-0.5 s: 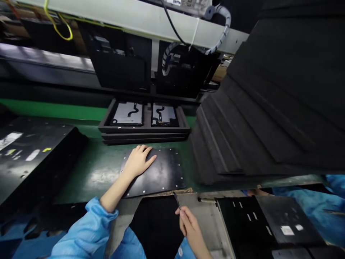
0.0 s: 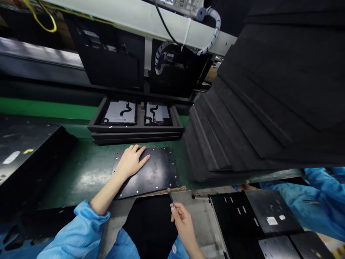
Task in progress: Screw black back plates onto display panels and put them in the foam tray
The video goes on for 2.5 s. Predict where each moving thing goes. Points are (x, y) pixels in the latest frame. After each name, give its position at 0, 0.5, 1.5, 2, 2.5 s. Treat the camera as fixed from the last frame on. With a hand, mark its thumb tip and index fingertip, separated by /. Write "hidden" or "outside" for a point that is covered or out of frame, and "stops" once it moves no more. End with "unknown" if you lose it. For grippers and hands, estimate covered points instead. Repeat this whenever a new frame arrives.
right hand: (173, 207)/(169, 207) (170, 203)/(165, 202) unknown

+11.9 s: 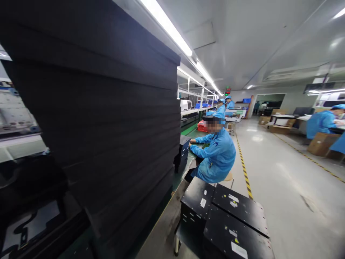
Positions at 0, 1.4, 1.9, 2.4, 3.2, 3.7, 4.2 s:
display panel with flex cable: hidden hidden hidden (31, 194) (18, 192) (59, 195) (59, 195)

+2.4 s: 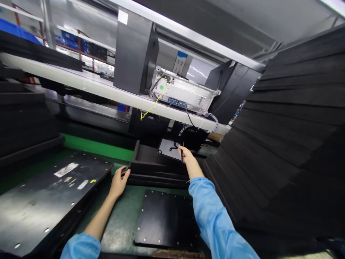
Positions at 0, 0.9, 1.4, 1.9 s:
thin metal hand tool: hidden hidden (154, 204) (162, 156)
display panel with flex cable: (171, 150) (169, 145) (178, 160) (178, 160)
right hand: (179, 145)/(177, 149) (169, 145)/(172, 145) (154, 201)/(151, 198) (162, 157)/(164, 157)

